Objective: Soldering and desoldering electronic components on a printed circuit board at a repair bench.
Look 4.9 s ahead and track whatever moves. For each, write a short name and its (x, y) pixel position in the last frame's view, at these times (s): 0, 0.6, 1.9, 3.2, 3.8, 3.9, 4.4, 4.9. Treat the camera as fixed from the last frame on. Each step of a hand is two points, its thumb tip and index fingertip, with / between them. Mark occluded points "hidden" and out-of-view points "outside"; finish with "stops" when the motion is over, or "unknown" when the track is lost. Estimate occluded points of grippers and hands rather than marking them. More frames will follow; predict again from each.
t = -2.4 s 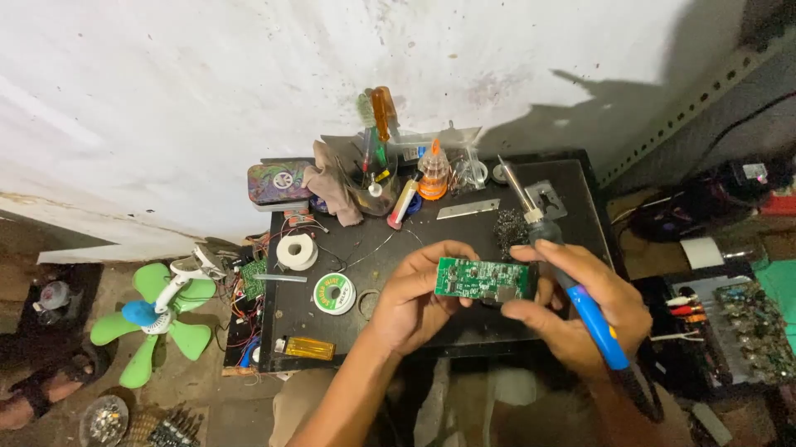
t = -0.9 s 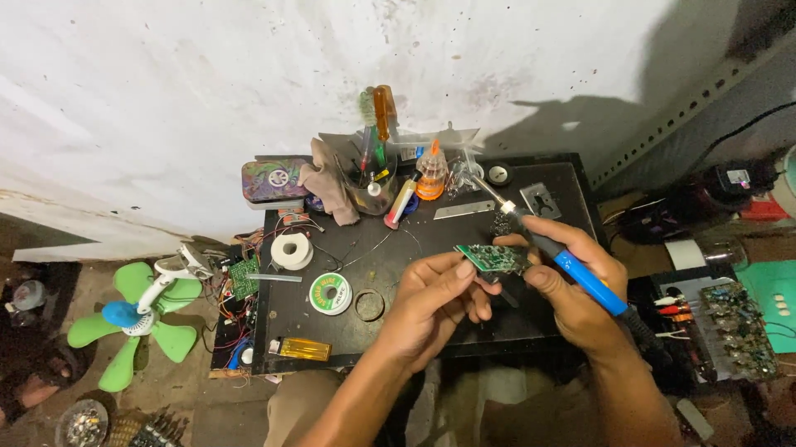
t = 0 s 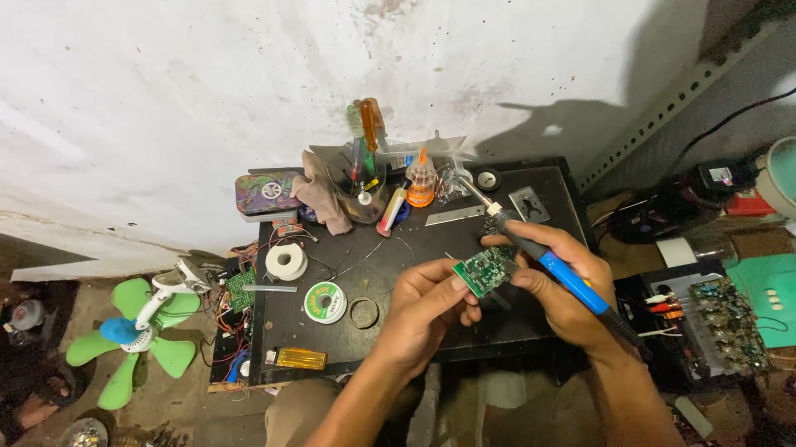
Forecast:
green printed circuit board: (485, 271) (473, 267) (449, 250) (448, 250) (448, 249) (447, 249) (449, 251) (456, 255)
blue-handled soldering iron: (544, 256) (571, 243) (582, 328) (579, 330) (579, 331) (576, 330) (590, 327) (595, 337)
left hand: (466, 280)/(473, 279) (457, 279)/(470, 281) (434, 269)/(447, 263) (434, 271)/(442, 261) (434, 270)/(442, 260) (433, 269)/(441, 259) (435, 270)/(444, 261) (441, 275)/(450, 265)
right hand: (511, 276)/(510, 227) (543, 258)/(551, 208) (562, 327)/(561, 304) (559, 328)/(560, 301) (561, 328)/(560, 302) (559, 329)/(560, 306) (571, 324)/(570, 298) (579, 336)/(575, 309)

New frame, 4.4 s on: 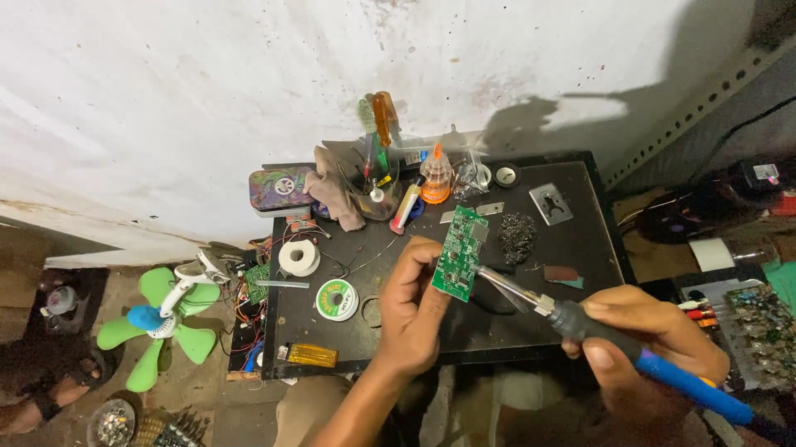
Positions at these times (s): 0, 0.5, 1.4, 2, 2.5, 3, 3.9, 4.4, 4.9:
blue-handled soldering iron: (612, 339) (617, 350) (626, 337) (606, 349) (597, 355) (594, 354) (583, 357) (586, 359) (597, 353)
right hand: (591, 335)/(591, 307) (599, 348)/(596, 318) (611, 330)/(610, 305) (585, 345)/(590, 313) (574, 356)/(583, 326) (567, 353)/(580, 326) (555, 356)/(570, 330) (556, 356)/(572, 334) (575, 359)/(583, 325)

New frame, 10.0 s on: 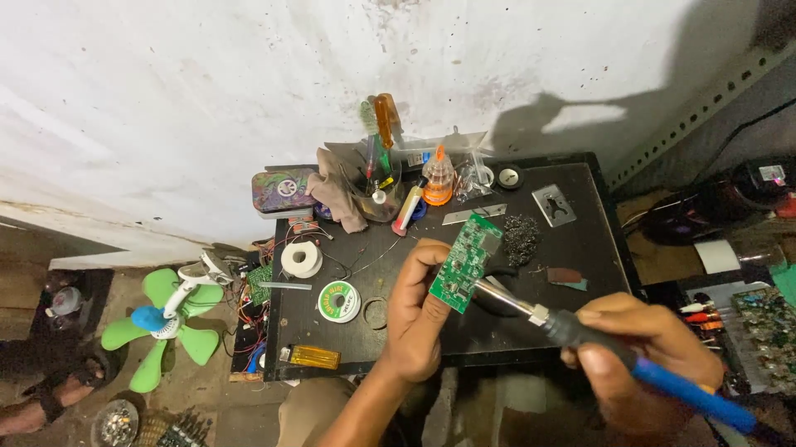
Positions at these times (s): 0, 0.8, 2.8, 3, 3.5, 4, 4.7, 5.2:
green printed circuit board: (465, 262) (490, 287) (536, 237) (511, 256) (522, 309) (517, 290) (493, 281) (480, 282)
blue-handled soldering iron: (607, 349) (573, 290) (605, 253) (592, 270) (593, 301) (605, 315) (568, 314) (566, 307)
left hand: (444, 286)/(458, 267) (466, 286)/(479, 282) (573, 377)/(578, 376) (504, 308)/(471, 251) (493, 321)/(495, 318) (502, 303)/(478, 286) (473, 273)/(464, 255) (460, 269)/(455, 250)
right hand: (590, 346)/(583, 319) (511, 310)/(527, 250) (554, 265)/(576, 212) (540, 290)/(559, 230) (528, 331)/(549, 261) (529, 334)/(572, 266) (493, 324)/(535, 265) (515, 327)/(537, 265)

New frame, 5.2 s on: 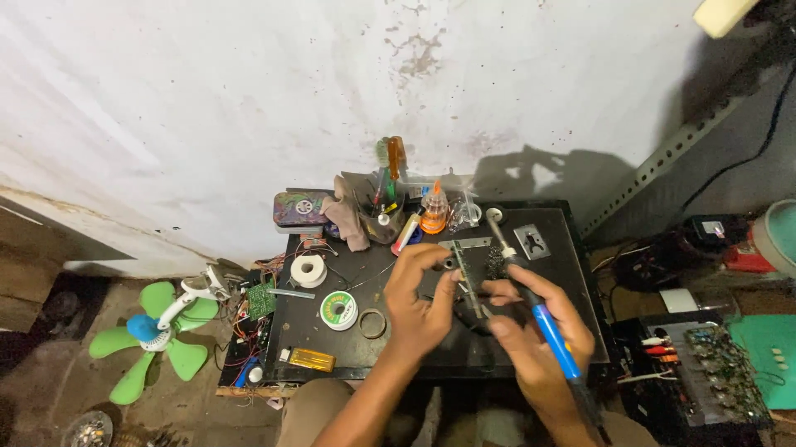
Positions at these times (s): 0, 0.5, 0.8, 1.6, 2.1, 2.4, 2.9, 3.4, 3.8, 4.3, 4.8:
green printed circuit board: (468, 279) (438, 281) (435, 276) (433, 276) (432, 278) (432, 279) (430, 278) stops
blue-handled soldering iron: (532, 300) (553, 326) (550, 337) (535, 337) (535, 339) (535, 338) (534, 340) (527, 338) stops
left hand: (453, 268)/(450, 254) (456, 275)/(457, 259) (445, 281)/(457, 256) (443, 283)/(452, 257) (442, 283)/(454, 259) (442, 284)/(452, 260) (441, 283)/(450, 257) stops
right hand: (493, 315)/(512, 269) (540, 339)/(549, 289) (537, 349)/(545, 313) (522, 341)/(528, 320) (523, 343)/(528, 321) (522, 341)/(527, 320) (520, 346)/(526, 324) (514, 342)/(519, 322) stops

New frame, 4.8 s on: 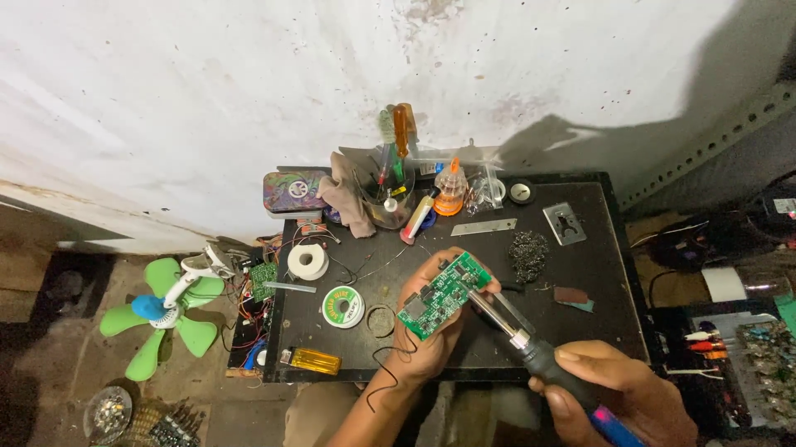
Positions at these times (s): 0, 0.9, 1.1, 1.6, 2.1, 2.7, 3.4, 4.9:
green printed circuit board: (444, 296) (444, 299) (443, 298) (438, 292) (433, 289) (427, 286) (428, 280) (420, 280)
blue-handled soldering iron: (570, 384) (579, 385) (581, 382) (588, 386) (588, 386) (577, 377) (573, 375) (558, 379)
left hand: (457, 312)/(473, 268) (460, 315)/(477, 276) (461, 314)/(477, 275) (456, 307)/(474, 270) (452, 303)/(469, 267) (446, 299)/(462, 265) (445, 297)/(449, 250) (440, 289)/(452, 262)
right hand: (551, 388)/(559, 365) (558, 390)/(566, 363) (563, 390)/(569, 362) (572, 391)/(578, 364) (567, 389)/(577, 363) (561, 383)/(567, 358) (558, 382)/(562, 356) (538, 383)/(547, 360)

